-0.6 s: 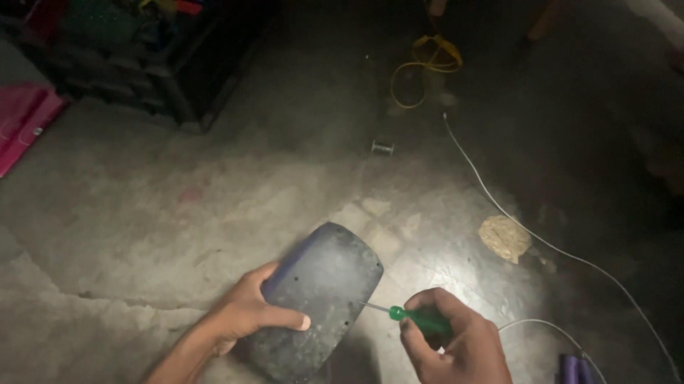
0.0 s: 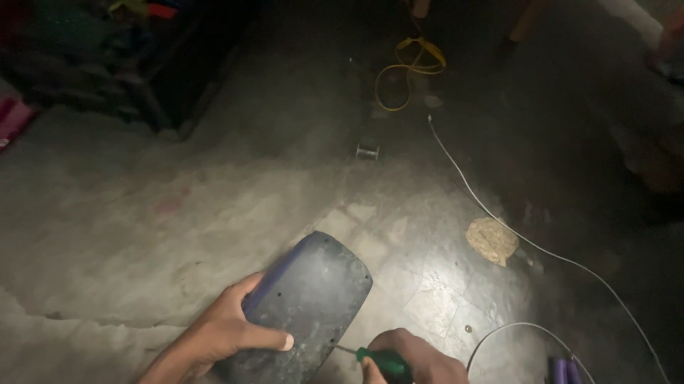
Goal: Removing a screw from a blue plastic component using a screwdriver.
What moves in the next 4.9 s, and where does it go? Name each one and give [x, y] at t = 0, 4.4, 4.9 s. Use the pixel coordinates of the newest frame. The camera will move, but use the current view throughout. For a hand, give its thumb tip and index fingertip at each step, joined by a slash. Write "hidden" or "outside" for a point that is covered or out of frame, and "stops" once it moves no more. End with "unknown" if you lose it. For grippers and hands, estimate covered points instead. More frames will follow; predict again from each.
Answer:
blue and dark grey plastic casing: [305, 307] [307, 295] [316, 289]
left hand: [292, 338]/[287, 278] [279, 314]/[266, 269] [302, 322]/[287, 271]

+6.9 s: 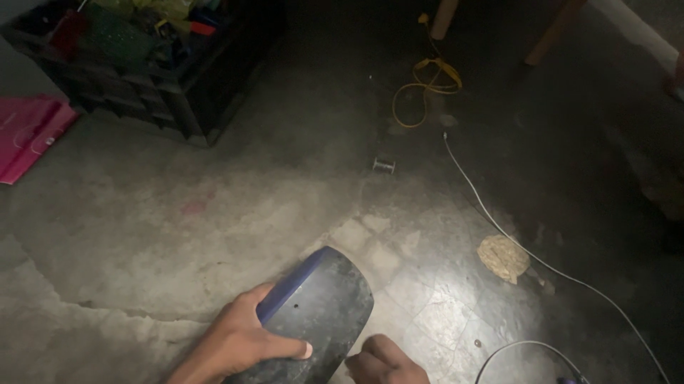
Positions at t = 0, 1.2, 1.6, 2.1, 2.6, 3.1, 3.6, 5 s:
green-handled screwdriver: hidden [368, 345] [363, 344] [368, 347] [364, 348] [364, 352] [425, 332] [401, 343]
left hand: [309, 347]/[298, 295] [318, 341]/[302, 301] [317, 342]/[305, 294] [321, 345]/[306, 294] [316, 349]/[306, 283] [321, 343]/[306, 288] [309, 354]/[306, 295] [286, 360]/[300, 309]
right hand: [356, 371]/[359, 365] [382, 361]/[369, 352] [372, 343]/[389, 353] [377, 344]/[396, 355] [372, 355]/[396, 361] [368, 359]/[381, 355] [420, 336]/[423, 316] [388, 344]/[405, 332]

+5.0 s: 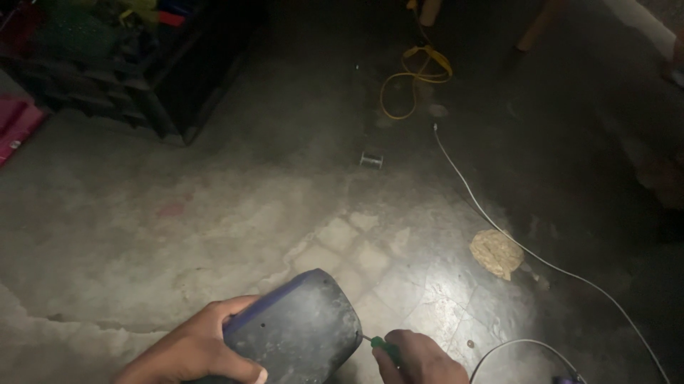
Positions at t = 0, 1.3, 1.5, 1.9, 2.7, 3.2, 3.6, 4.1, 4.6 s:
green-handled screwdriver: [386, 347] [370, 326] [370, 329] [383, 325] [372, 331] [371, 334] [369, 334] [372, 332] [383, 345]
left hand: [256, 374]/[277, 315] [269, 379]/[280, 317] [266, 379]/[277, 318] [272, 378]/[277, 318] [269, 383]/[277, 320] [267, 382]/[279, 315] [271, 380]/[279, 310] [272, 380]/[276, 315] outside/[270, 316]
right hand: [373, 348]/[390, 335] [376, 327]/[393, 332] [375, 334]/[387, 337] [408, 347]/[378, 332] [375, 340]/[383, 338] [386, 348]/[372, 333] [371, 334]/[387, 337] [383, 344]/[367, 335] [396, 355]/[379, 339]

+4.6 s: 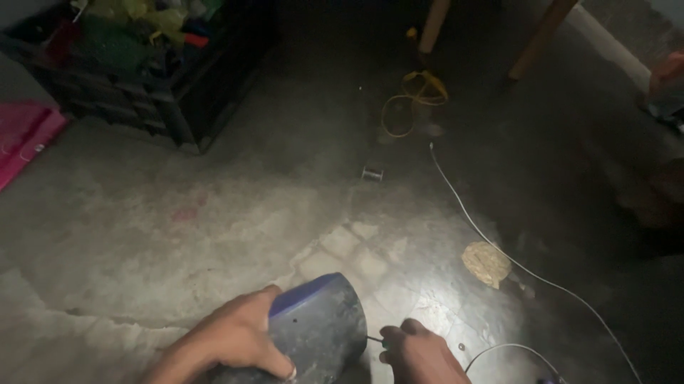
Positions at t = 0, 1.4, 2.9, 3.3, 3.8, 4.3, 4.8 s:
blue and dark grey plastic casing: [310, 336] [266, 334] [267, 341] [263, 336] [280, 333] [305, 328] [311, 329]
green-handled screwdriver: [385, 342] [340, 346] [340, 332] [341, 325] [348, 329] [354, 332] [356, 337]
left hand: [291, 369]/[283, 309] [229, 333]/[248, 306] [242, 336]/[257, 319] [246, 321]/[257, 314] unknown
right hand: [397, 351]/[381, 336] [345, 349]/[345, 333] [332, 326]/[345, 321] [332, 326]/[340, 316] unknown

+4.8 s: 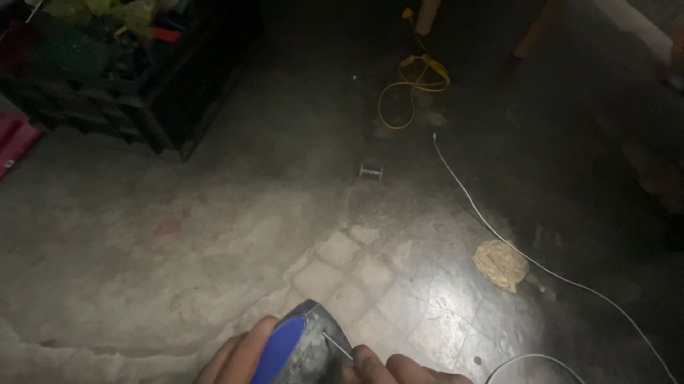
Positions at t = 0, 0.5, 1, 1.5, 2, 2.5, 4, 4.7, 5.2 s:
blue and dark grey plastic casing: [299, 353] [303, 355] [301, 353] [298, 352] [298, 350] [286, 349] [273, 350] [270, 350] [267, 351]
green-handled screwdriver: [351, 357] [350, 358] [350, 360] [349, 350] [372, 358] [357, 354] [347, 357] [341, 356] [334, 334]
left hand: [263, 358]/[271, 319] [279, 362]/[287, 319] [274, 363]/[284, 315] [268, 356]/[283, 314] [272, 356]/[278, 303] [301, 372]/[266, 297] [290, 377]/[256, 298] [284, 371]/[255, 299] [286, 372]/[256, 294]

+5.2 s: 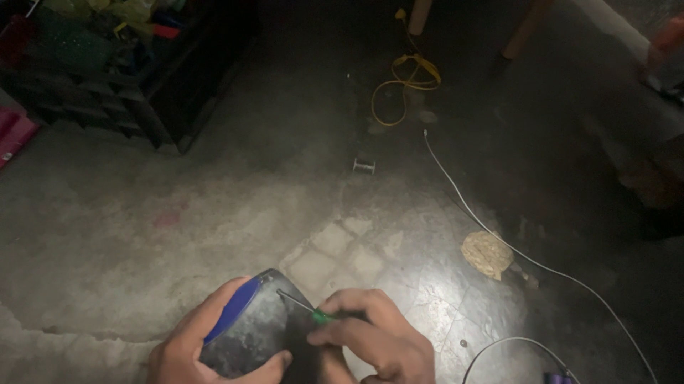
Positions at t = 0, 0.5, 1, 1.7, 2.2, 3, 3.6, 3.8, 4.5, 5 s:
blue and dark grey plastic casing: [261, 336] [257, 335] [273, 334] [267, 334] [269, 330] [273, 329] [271, 330] [267, 327] [274, 329] [273, 331]
green-handled screwdriver: [325, 317] [323, 325] [329, 316] [329, 313] [320, 306] [338, 305] [333, 312] [331, 325] [374, 310] [370, 334]
left hand: [279, 355]/[251, 281] [273, 353]/[253, 286] [287, 345]/[263, 283] [287, 342]/[258, 282] [293, 339]/[269, 279] [295, 356]/[255, 289] [292, 347]/[258, 299] [285, 344]/[251, 303] [269, 346]/[245, 300] [255, 348]/[243, 294]
right hand: [325, 347]/[319, 339] [315, 322]/[320, 317] [332, 319]/[344, 315] [324, 314]/[334, 307] [329, 327]/[320, 322] [328, 312]/[336, 291] [329, 321]/[325, 303] [323, 329]/[323, 312] [363, 315]/[368, 307] [364, 338]/[368, 329]

